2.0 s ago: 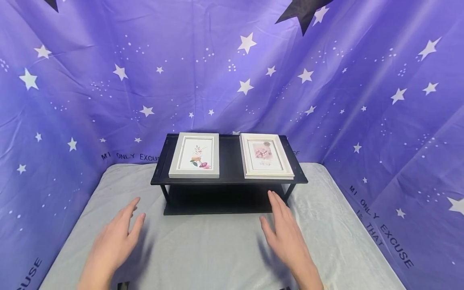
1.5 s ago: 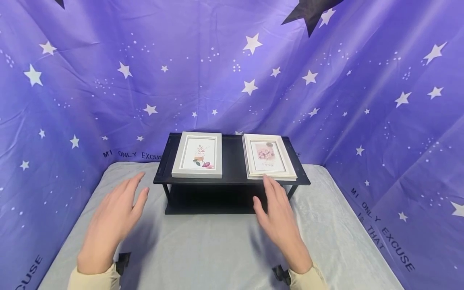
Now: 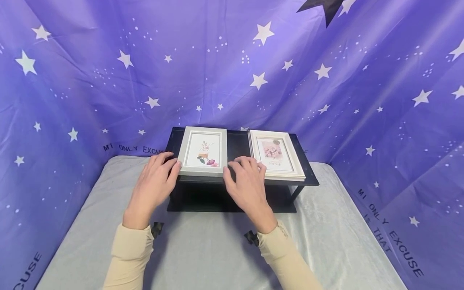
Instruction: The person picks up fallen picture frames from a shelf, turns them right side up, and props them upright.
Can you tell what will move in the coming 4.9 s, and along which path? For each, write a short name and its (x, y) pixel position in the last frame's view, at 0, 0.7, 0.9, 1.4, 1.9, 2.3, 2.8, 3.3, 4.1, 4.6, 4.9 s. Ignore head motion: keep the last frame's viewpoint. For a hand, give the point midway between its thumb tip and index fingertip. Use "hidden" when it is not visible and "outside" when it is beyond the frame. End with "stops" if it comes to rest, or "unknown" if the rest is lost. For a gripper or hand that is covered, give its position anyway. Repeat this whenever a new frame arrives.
pale green picture frame: (203, 151) (203, 150) (203, 149) (204, 146) (206, 133) (205, 132) (205, 137) stops
left hand: (181, 163) (182, 161) (181, 161) (182, 159) (187, 154) (185, 155) (186, 158) stops
right hand: (230, 167) (230, 167) (230, 167) (230, 165) (232, 157) (232, 156) (233, 157) (233, 159) (233, 138) (184, 99) (179, 106)

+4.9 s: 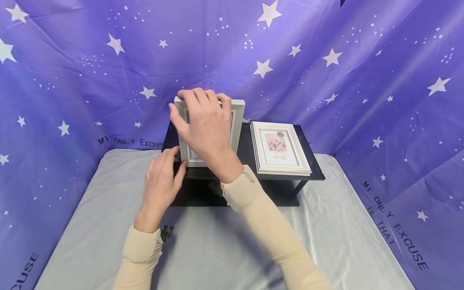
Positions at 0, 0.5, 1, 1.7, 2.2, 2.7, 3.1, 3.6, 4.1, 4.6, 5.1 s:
pale green picture frame: (209, 134) (210, 133) (209, 132) (214, 123) (215, 119) stops
left hand: (185, 155) (193, 149) (189, 154) (199, 155) (209, 156) (219, 152) (221, 152) (219, 153) (217, 149) (213, 139) (208, 136)
right hand: (177, 99) (178, 101) (175, 103) (181, 110) (190, 116) (198, 111) (211, 96) (216, 105) stops

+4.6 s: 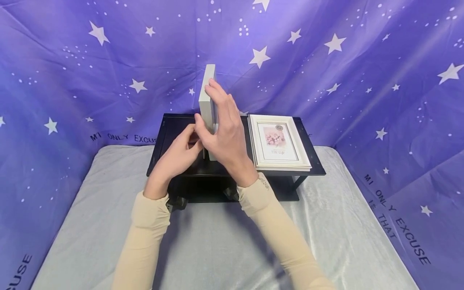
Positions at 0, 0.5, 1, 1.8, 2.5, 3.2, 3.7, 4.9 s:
left hand: (207, 135) (202, 132) (198, 132) (196, 132) (199, 129) (217, 133) (216, 132) (189, 114)
right hand: (204, 100) (207, 102) (204, 106) (201, 107) (220, 77) (214, 89) (219, 95) (226, 108)

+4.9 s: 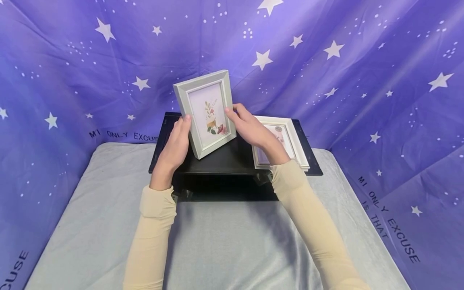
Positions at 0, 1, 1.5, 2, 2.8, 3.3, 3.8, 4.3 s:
left hand: (193, 112) (179, 101) (180, 101) (179, 103) (212, 123) (255, 136) (254, 146) (257, 150)
right hand: (229, 109) (228, 120) (226, 125) (226, 125) (277, 128) (300, 137) (303, 138) (303, 140)

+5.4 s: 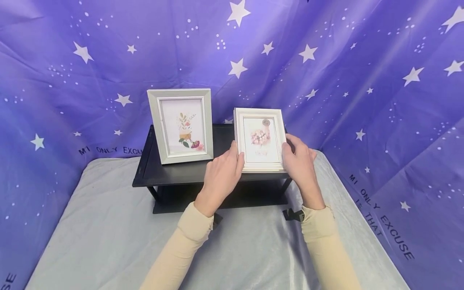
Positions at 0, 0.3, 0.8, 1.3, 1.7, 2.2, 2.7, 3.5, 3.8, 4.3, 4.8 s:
white picture frame with pink photo: (260, 140) (263, 136) (267, 128) (269, 129) (269, 131) (270, 131) (269, 131) (270, 131) (270, 132) (271, 133) (268, 129)
left hand: (242, 148) (243, 145) (243, 139) (244, 141) (244, 143) (245, 142) (246, 148) (245, 148) (244, 150) (245, 153) (246, 156)
right hand: (290, 138) (293, 135) (296, 131) (296, 134) (297, 136) (298, 137) (298, 137) (261, 98) (240, 98) (241, 103) (245, 110)

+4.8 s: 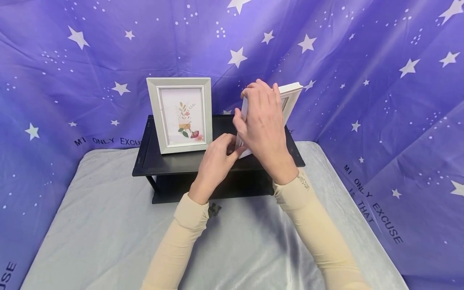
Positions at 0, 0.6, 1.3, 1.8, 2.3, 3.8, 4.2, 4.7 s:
white picture frame with pink photo: (268, 120) (264, 113) (263, 111) (264, 111) (266, 111) (262, 113) (258, 113) (255, 113)
left hand: (245, 147) (251, 147) (263, 144) (266, 142) (262, 138) (246, 130) (243, 132) (241, 136)
right hand: (245, 100) (252, 102) (258, 98) (260, 100) (263, 100) (255, 100) (247, 101) (241, 104)

